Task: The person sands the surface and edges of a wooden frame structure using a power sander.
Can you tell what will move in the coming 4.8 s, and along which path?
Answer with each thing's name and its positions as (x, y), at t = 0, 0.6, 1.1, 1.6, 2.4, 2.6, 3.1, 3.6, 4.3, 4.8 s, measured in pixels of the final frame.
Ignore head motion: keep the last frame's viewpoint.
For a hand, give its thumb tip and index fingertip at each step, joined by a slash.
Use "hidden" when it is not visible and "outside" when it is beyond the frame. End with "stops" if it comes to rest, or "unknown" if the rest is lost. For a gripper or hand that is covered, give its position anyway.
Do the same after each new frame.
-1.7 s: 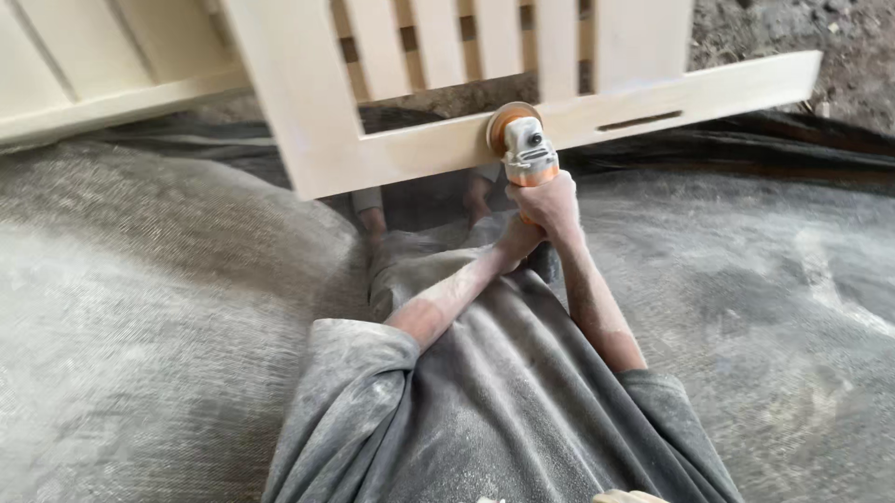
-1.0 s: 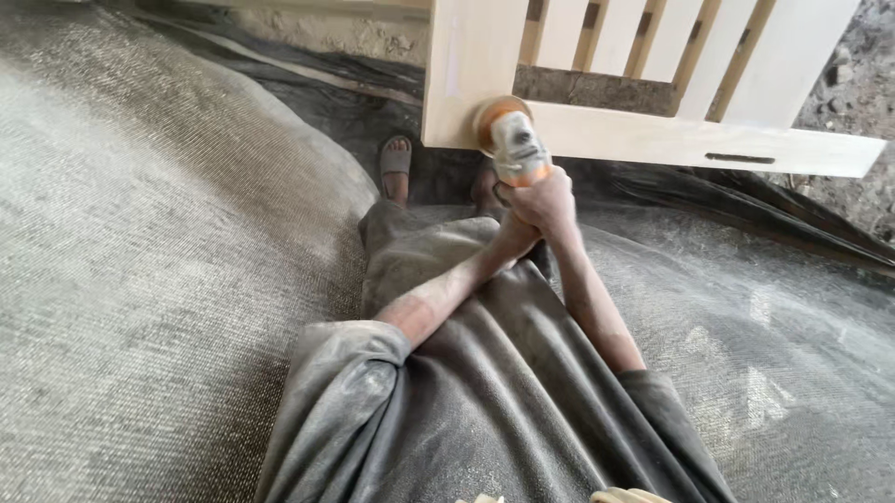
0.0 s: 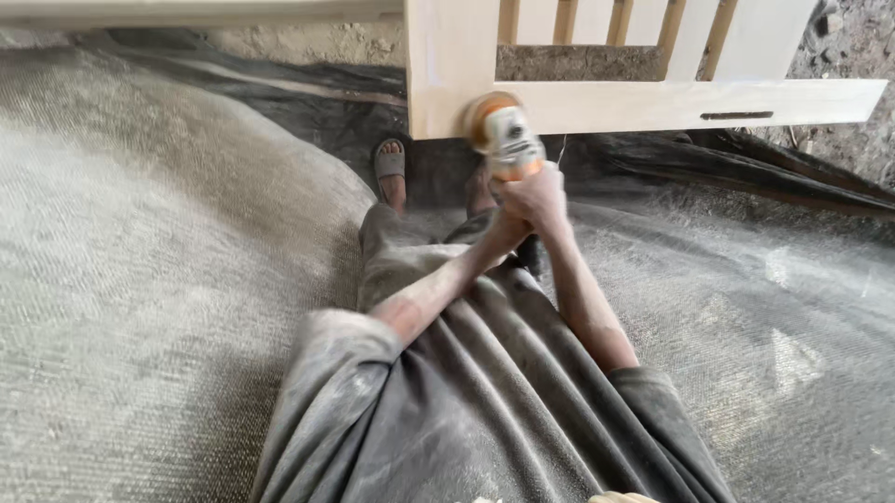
orange and black power sander: (519, 168) (565, 181) (543, 173) (537, 161) (510, 146) (544, 137) (629, 155) (513, 149) (730, 167) (566, 157)
left hand: (541, 213)/(537, 194) (593, 222)/(589, 204) (565, 224)/(560, 215) (570, 212)/(566, 200) (539, 184)/(539, 168) (567, 181)/(568, 160) (623, 210)/(618, 205) (534, 187)/(535, 176) (719, 210)/(700, 204) (566, 211)/(565, 198)
right hand: (494, 181)/(512, 177) (550, 191)/(563, 183) (529, 184)/(544, 184) (523, 173)/(542, 169) (500, 159)/(519, 150) (532, 153)/(550, 150) (621, 151)/(626, 150) (518, 157)/(532, 151) (729, 156)/(729, 155) (566, 163)/(582, 166)

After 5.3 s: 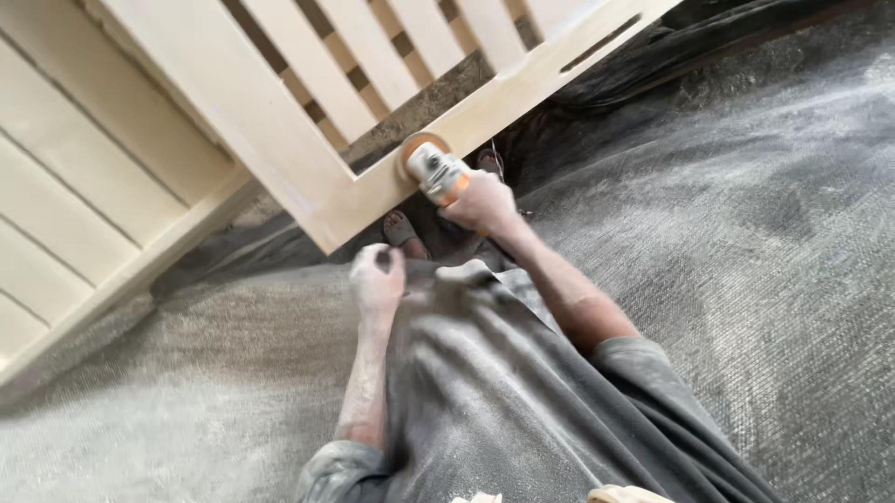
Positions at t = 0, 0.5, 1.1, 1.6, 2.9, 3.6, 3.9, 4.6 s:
orange and black power sander: (453, 190) (651, 46) (704, 25) (521, 132) (517, 279) (345, 295) (335, 294) (332, 291)
left hand: (395, 250)/(384, 244) (484, 157)/(446, 131) (472, 152)/(483, 110) (339, 249)/(334, 216) (415, 278)/(407, 280) (324, 324)/(329, 308) (321, 329)/(316, 299) (318, 328)/(303, 296)
right hand: (441, 207)/(460, 193) (633, 70)/(652, 63) (680, 43)/(692, 35) (508, 153)/(530, 141) (519, 272)/(515, 261) (346, 291)/(343, 276) (339, 289)/(333, 273) (335, 286)/(328, 272)

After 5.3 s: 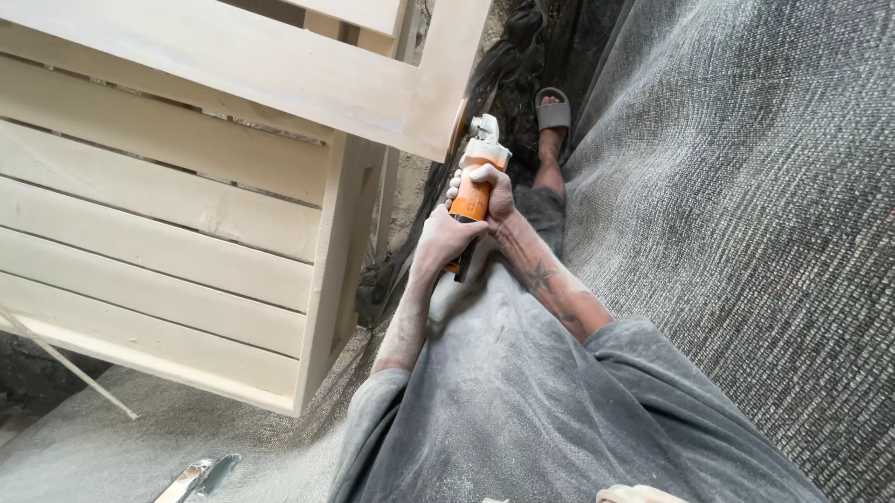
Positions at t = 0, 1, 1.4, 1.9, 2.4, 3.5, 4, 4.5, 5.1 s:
orange and black power sander: (475, 186) (483, 167) (477, 196) (484, 168) (506, 103) outside outside outside outside
left hand: (483, 226)/(462, 217) (490, 210)/(468, 200) (485, 236)/(463, 227) (491, 211)/(470, 202) (514, 148)/(493, 150) outside outside outside outside
right hand: (475, 174)/(461, 169) (482, 158)/(467, 155) (475, 185)/(461, 183) (482, 157)/(468, 154) (504, 89)/(488, 90) outside outside outside outside

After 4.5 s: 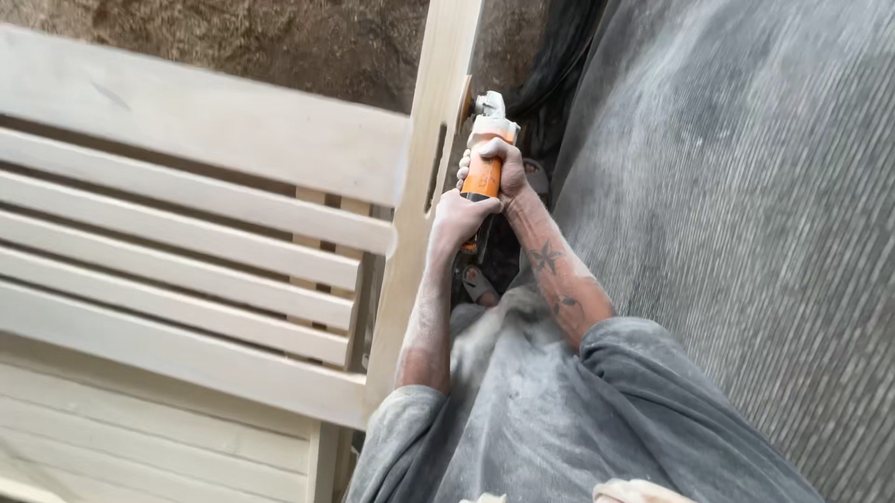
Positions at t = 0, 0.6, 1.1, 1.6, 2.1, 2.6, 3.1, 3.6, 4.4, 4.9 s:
orange and black power sander: (487, 163) (502, 85) (510, 48) (482, 178) (511, 307) (539, 291) (508, 294) (520, 308) (540, 311) (576, 284)
left hand: (496, 206)/(480, 202) (515, 126)/(498, 132) (521, 95)/(501, 108) (493, 220)/(478, 217) (403, 397)/(382, 378) (424, 281)/(418, 247) (407, 380)/(386, 368) (352, 407)/(324, 410) (400, 383)/(370, 373) (445, 228)/(426, 201)
right hand: (483, 153)/(469, 154) (501, 69)/(486, 75) (507, 33)/(492, 39) (478, 171)/(465, 173) (512, 297)/(495, 290) (542, 281)/(526, 273) (505, 286)/(487, 275) (515, 299)/(497, 286) (538, 303)/(519, 287) (581, 273)/(561, 266)

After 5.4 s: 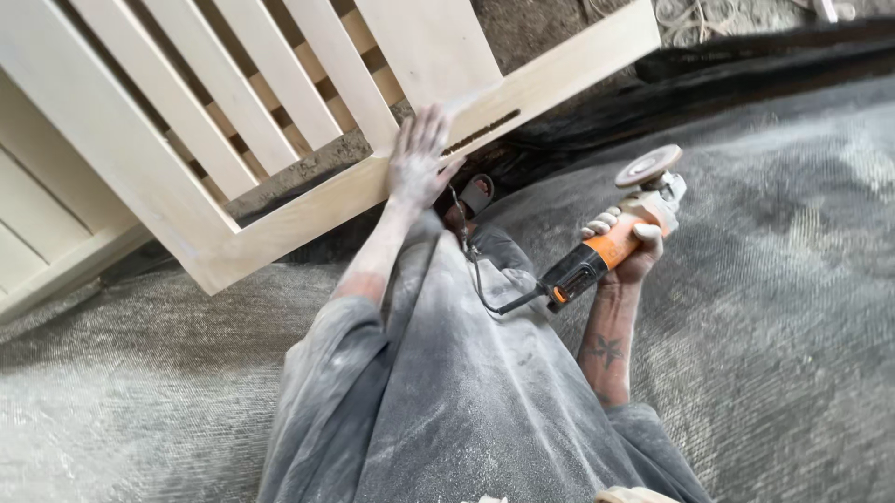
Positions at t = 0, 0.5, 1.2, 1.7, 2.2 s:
orange and black power sander: (622, 238) (661, 205) (757, 90) outside outside
left hand: (465, 158)/(448, 110) (435, 134)/(400, 98) outside (503, 61)/(465, 36) outside/(620, 16)
right hand: (639, 226)/(619, 209) (680, 194)/(659, 181) (784, 74)/(757, 59) outside outside

